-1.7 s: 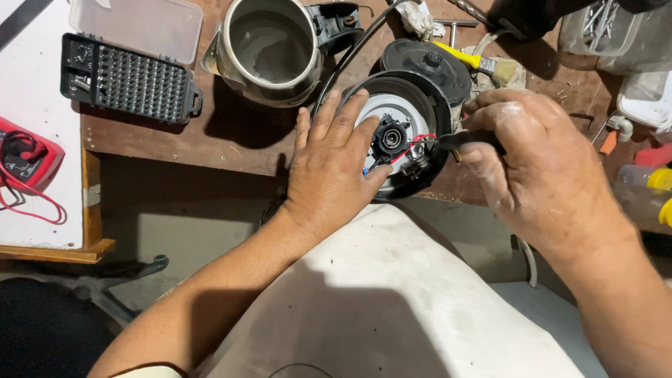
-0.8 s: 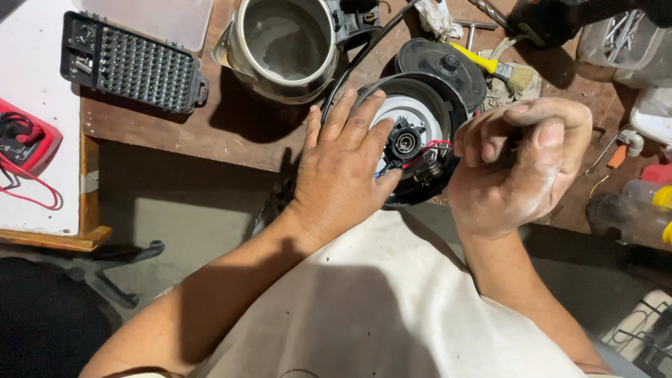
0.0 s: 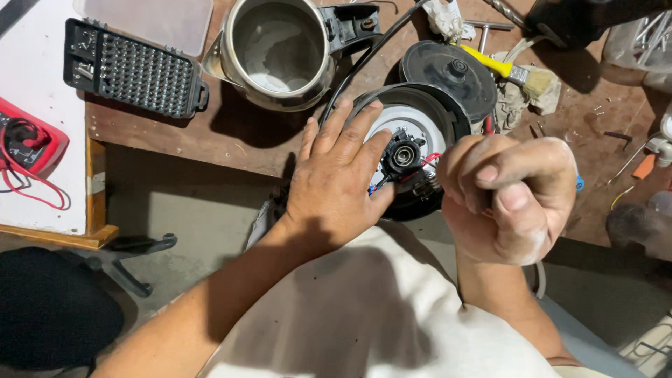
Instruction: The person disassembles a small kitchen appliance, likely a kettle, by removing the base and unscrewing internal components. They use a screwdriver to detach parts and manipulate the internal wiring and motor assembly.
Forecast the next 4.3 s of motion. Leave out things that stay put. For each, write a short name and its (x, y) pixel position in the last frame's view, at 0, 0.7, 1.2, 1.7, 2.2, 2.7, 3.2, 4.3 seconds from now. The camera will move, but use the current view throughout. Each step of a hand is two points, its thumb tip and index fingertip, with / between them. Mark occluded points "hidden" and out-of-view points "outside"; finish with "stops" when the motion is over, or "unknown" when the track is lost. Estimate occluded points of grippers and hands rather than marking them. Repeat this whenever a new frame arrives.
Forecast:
black and orange screwdriver: (473, 174) (473, 176) (461, 178) (453, 179) (439, 154) (452, 181) (462, 180) (473, 171)
right hand: (505, 193)/(487, 182) (509, 191)/(501, 174) unknown

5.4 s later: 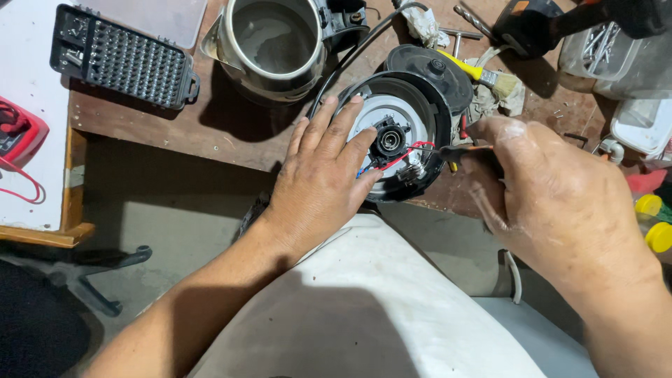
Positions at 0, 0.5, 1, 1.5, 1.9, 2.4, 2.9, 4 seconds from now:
black and orange screwdriver: (462, 155) (462, 164) (465, 161) (464, 156) (471, 167) (433, 173) (405, 171) (352, 136)
left hand: (377, 176)/(372, 134) (377, 177)/(371, 135) (379, 176)/(371, 135) (377, 176)/(372, 136) (377, 184)/(372, 137) (377, 184)/(369, 134) (388, 216)/(358, 104) (385, 209)/(359, 120)
right hand: (470, 174)/(487, 131) (479, 191)/(474, 142) (452, 194)/(488, 133) (469, 178)/(490, 138) (481, 189)/(500, 152) (435, 177)/(460, 163) (428, 188)/(415, 167) (405, 175)/(400, 179)

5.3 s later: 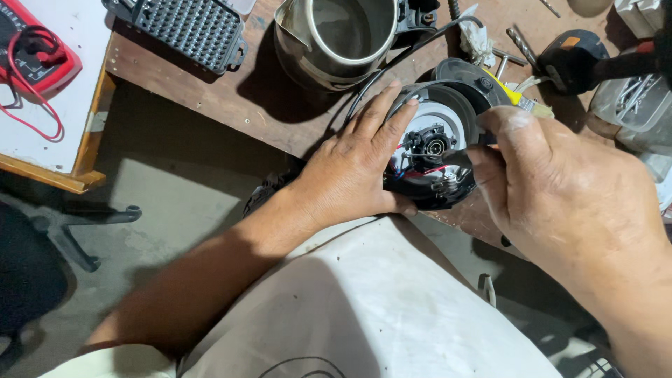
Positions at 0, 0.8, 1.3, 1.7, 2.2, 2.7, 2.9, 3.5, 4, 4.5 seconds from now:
black kettle with open base and exposed wiring: (430, 145) (435, 141) (437, 143) (438, 142) (435, 146) (437, 143) (442, 146) (446, 144) (425, 139) (426, 141)
black and orange screwdriver: (462, 158) (449, 155) (459, 166) (456, 164) (453, 156) (473, 157) (484, 154) (499, 153) (518, 161) (499, 168)
left hand: (412, 218)/(411, 100) (428, 156)/(432, 162) (424, 157)/(418, 159) (433, 159)/(422, 158) (422, 146)/(425, 162) (424, 153)/(433, 149) (434, 140)/(445, 130) (407, 149)/(411, 138) (389, 130)/(384, 110) (402, 95)/(398, 104)
right hand: (475, 156)/(493, 121) (444, 207)/(453, 145) (451, 168)/(510, 154) (469, 151)/(514, 167) (455, 201)/(473, 162) (453, 190)/(497, 137) (496, 176)/(498, 186) (540, 173)/(510, 175) (522, 170)/(531, 163) (515, 133)/(512, 120)

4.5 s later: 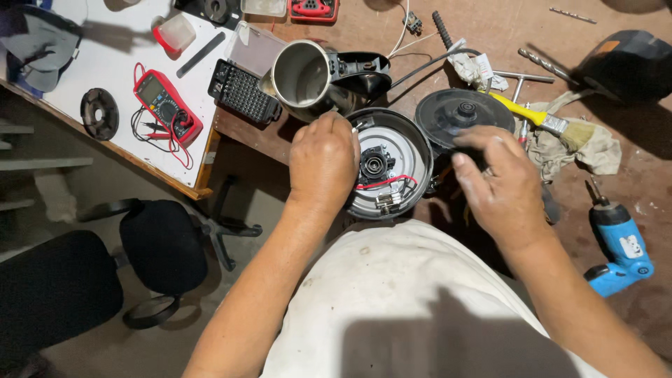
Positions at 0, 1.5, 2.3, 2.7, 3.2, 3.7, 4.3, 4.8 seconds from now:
left hand: (346, 128)/(342, 135) (345, 129)/(344, 131) (304, 147)/(308, 138) (311, 187)/(310, 166) (334, 196)/(321, 176) stops
right hand: (461, 152)/(460, 141) (399, 126)/(384, 113) (404, 134)/(405, 124) (408, 130)/(404, 118) (410, 133)/(387, 110) (386, 157)/(380, 123) (370, 186)/(371, 150) (368, 189)/(362, 142)

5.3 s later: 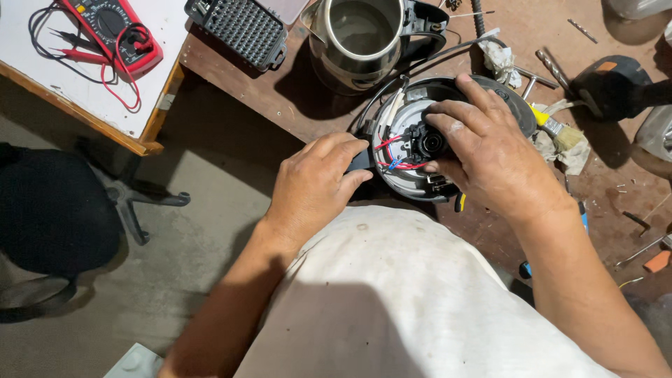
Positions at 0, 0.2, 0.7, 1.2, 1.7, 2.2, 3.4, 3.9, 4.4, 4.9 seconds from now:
black kettle with open base and exposed wiring: (428, 140) (428, 140) (434, 139) (430, 138) (429, 135) (429, 135) (425, 141) (430, 138) (424, 124) (419, 118)
left hand: (368, 176)/(364, 144) (383, 165)/(379, 162) (374, 146)/(379, 145) (378, 149)/(371, 152) (380, 143)/(371, 144) (381, 140)/(369, 141) (447, 191)/(436, 180) (450, 180)/(435, 176) (438, 177)/(428, 165) (441, 164)/(428, 154)
right hand: (430, 164)/(432, 114) (442, 154)/(442, 113) (433, 156)/(439, 117) (432, 159)/(434, 118) (449, 158)/(455, 130) (488, 161)/(471, 150) (462, 170)/(468, 180) (461, 174)/(468, 182) (454, 164)/(454, 172) (497, 185)/(514, 177)

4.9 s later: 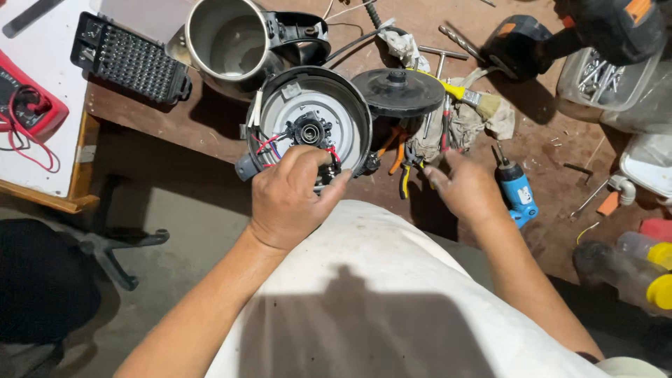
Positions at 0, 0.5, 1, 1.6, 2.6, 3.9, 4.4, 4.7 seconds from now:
black kettle with open base and exposed wiring: (310, 128) (311, 124) (297, 125) (300, 130) (300, 131) (313, 134) (323, 149) (303, 137)
yellow-handled pliers: (414, 173) (425, 169) (457, 144) (445, 155) stops
orange-handled needle-nose pliers: (395, 145) (395, 145) (395, 145) (400, 151) (382, 157) (383, 177) (387, 196) (381, 199)
left hand: (346, 168)/(327, 161) (350, 162)/(328, 156) (335, 156)/(314, 152) (341, 162)/(316, 157) (334, 163)/(316, 158) (341, 162)/(326, 155) (337, 189)/(320, 189) (325, 196)/(305, 197)
right hand: (427, 168)/(445, 156) (422, 182)/(431, 167) (445, 158)/(459, 133) (406, 157)/(420, 153) (403, 163)/(411, 147) (378, 191)/(393, 186) (390, 213)/(393, 208) (390, 224)/(412, 217)

